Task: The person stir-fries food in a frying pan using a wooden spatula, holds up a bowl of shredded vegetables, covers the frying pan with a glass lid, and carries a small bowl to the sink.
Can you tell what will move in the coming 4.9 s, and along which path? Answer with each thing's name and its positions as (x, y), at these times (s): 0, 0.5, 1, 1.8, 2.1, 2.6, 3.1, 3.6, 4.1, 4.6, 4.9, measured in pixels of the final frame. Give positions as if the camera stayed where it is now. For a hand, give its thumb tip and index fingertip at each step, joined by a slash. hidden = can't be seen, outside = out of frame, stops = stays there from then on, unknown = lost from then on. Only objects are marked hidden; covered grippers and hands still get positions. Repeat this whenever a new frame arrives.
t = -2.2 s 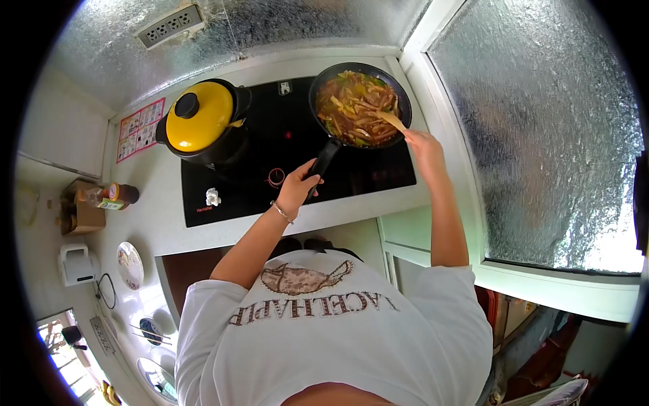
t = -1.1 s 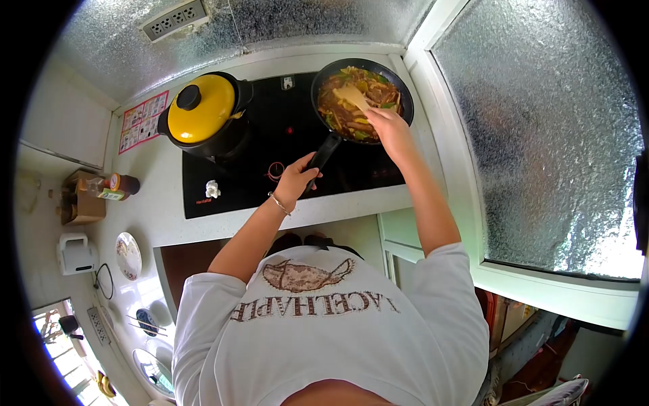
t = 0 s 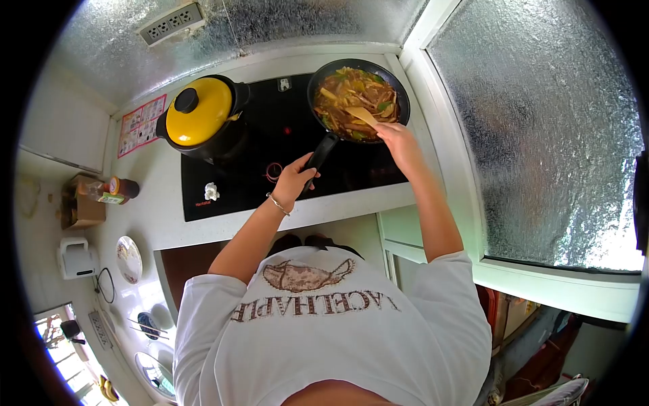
wooden spatula: (365, 117) (348, 101) (354, 113) (375, 129) (384, 128) (411, 116) (409, 119) (404, 116) (371, 109) (185, 381) outside
black frying pan with stir-fry: (358, 101) (357, 102) (357, 101) (357, 102) (357, 101) (358, 103) (353, 103) (355, 103) (337, 112) stops
left hand: (317, 170)/(319, 154) (317, 170)/(318, 154) (317, 171)/(318, 154) (317, 170)/(319, 155) (318, 170)/(320, 155) (327, 177)/(326, 161) (321, 178)/(322, 163) (321, 176)/(323, 162) (300, 179)/(286, 163) (219, 310)/(209, 297) (194, 360)/(185, 350)
right hand: (385, 137)/(380, 126) (366, 123)/(363, 114) (368, 133)/(364, 124) (396, 151)/(392, 140) (402, 150)/(398, 140) (436, 148)/(434, 137) (432, 149)/(431, 139) (440, 133)/(434, 127) (438, 130)/(428, 120) (167, 281)/(169, 289) (116, 386)/(120, 387)

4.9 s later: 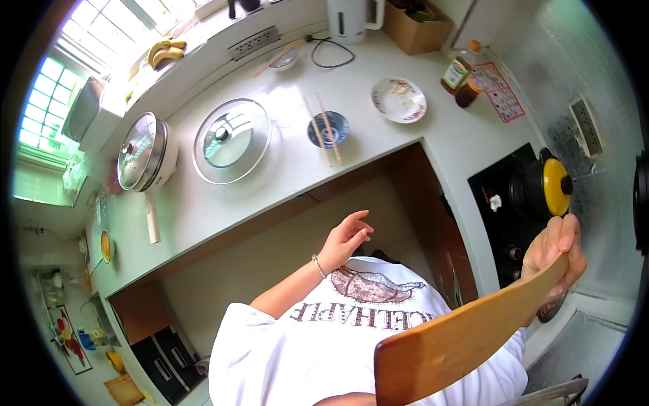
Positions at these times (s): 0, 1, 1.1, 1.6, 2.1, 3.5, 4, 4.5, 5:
wooden spatula: (467, 333) (428, 70) (435, 81) (422, 117) (411, 107) stops
left hand: (367, 232)/(369, 214) (316, 201)/(318, 187) (326, 193)/(332, 185) (365, 185)/(360, 188) (359, 185)/(352, 195) (284, 253)/(295, 271) (186, 302)/(182, 291) (146, 306)/(145, 287) (138, 209)/(140, 195)
right hand: (575, 248)/(567, 249) (484, 98)/(475, 91) (483, 109)/(476, 103) (457, 136)/(452, 133) (443, 119)/(438, 118) (302, 238)/(316, 242) (163, 312)/(154, 298) (128, 298)/(124, 280) (117, 196)/(121, 181)

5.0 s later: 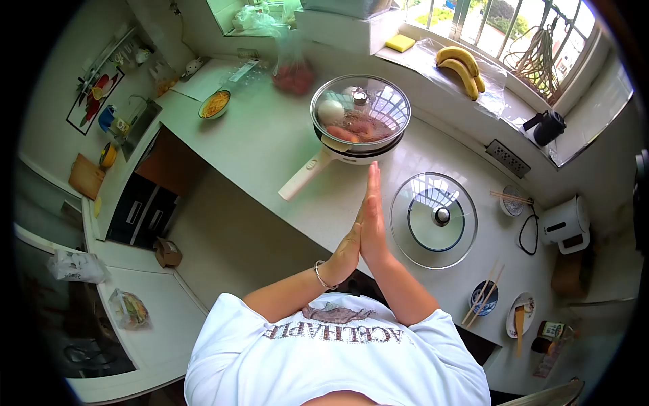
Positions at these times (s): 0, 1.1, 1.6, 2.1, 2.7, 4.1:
white steamer pot with long handle: (360, 122) (369, 123) (379, 131) (387, 136) (383, 130) (383, 130)
glass steamer lid: (360, 109) (368, 110) (377, 117) (386, 122) (380, 114) (390, 99)
left hand: (363, 227)/(366, 199) (298, 165)/(300, 152) (296, 147)/(301, 137) (304, 134)/(314, 118) (346, 102)/(346, 88) (384, 73)/(375, 73)
right hand: (371, 197)/(372, 166) (342, 238)/(345, 226) (342, 243)/(346, 232) (347, 252)/(354, 242) (369, 260)/(373, 251) (378, 276)/(383, 266)

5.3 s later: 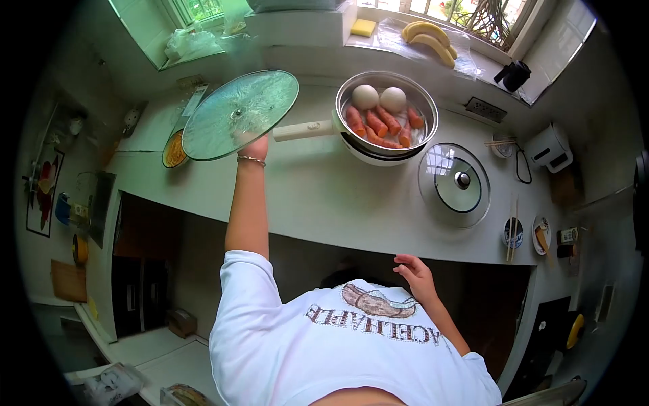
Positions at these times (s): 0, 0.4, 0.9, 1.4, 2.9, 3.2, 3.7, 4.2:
glass steamer lid: (240, 115) (215, 179) (188, 169) (185, 107) (196, 97) (195, 95) (199, 99) (199, 99)
left hand: (236, 115)/(245, 108) (208, 182)/(218, 178) (180, 170)/(186, 166) (179, 110)/(183, 108) (185, 107)/(192, 98) (184, 107)/(189, 96) (181, 139)/(194, 128) (155, 161)/(164, 154)
right hand: (400, 267)/(398, 257) (394, 273)/(390, 264) (296, 234)/(296, 227) (228, 208)/(233, 202) (229, 193)/(235, 188) (229, 192)/(235, 187) (228, 195)/(234, 190) (220, 199)/(224, 193)

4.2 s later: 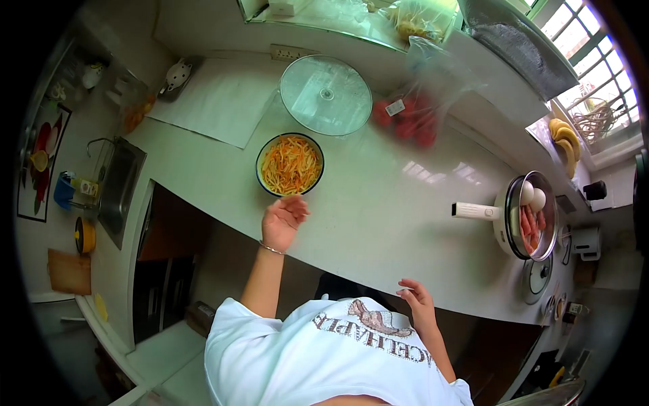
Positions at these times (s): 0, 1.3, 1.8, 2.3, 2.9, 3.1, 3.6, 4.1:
blue-rimmed bowl of shredded vegetables: (290, 164) (296, 181) (390, 250) (422, 265) (429, 267) (429, 265) (457, 303) (465, 336)
left hand: (274, 202)/(296, 194) (286, 207)/(282, 193) (369, 254)/(370, 239) (404, 266)/(405, 251) (401, 274)/(406, 254) (399, 270)/(405, 249) (403, 338)/(423, 295) (385, 370)/(415, 342)
right hand: (405, 291)/(404, 280) (399, 310)/(399, 300) (401, 312)/(402, 303) (431, 298)/(431, 290) (442, 297)/(447, 284) (443, 296)/(442, 286) (481, 337)/(483, 319) (489, 395)/(497, 371)

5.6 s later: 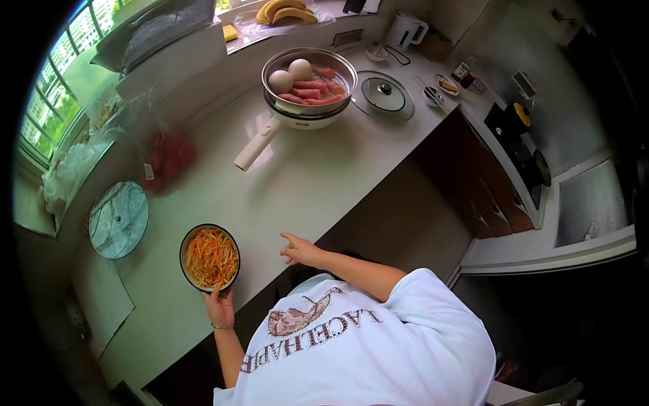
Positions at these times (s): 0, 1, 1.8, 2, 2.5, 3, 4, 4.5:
left hand: (219, 286)/(204, 275) (242, 303)/(247, 306) (344, 260)/(346, 252) (442, 226)/(431, 209) (512, 202)/(502, 188) (498, 163)/(489, 152) (453, 97)/(441, 98) (456, 106)/(450, 109)
right hand: (283, 249)/(284, 232) (304, 264)/(317, 271) (406, 214)/(398, 221) (453, 214)/(445, 199) (515, 217)/(511, 198) (509, 166)/(501, 153) (459, 111)/(452, 101) (458, 105)/(449, 101)

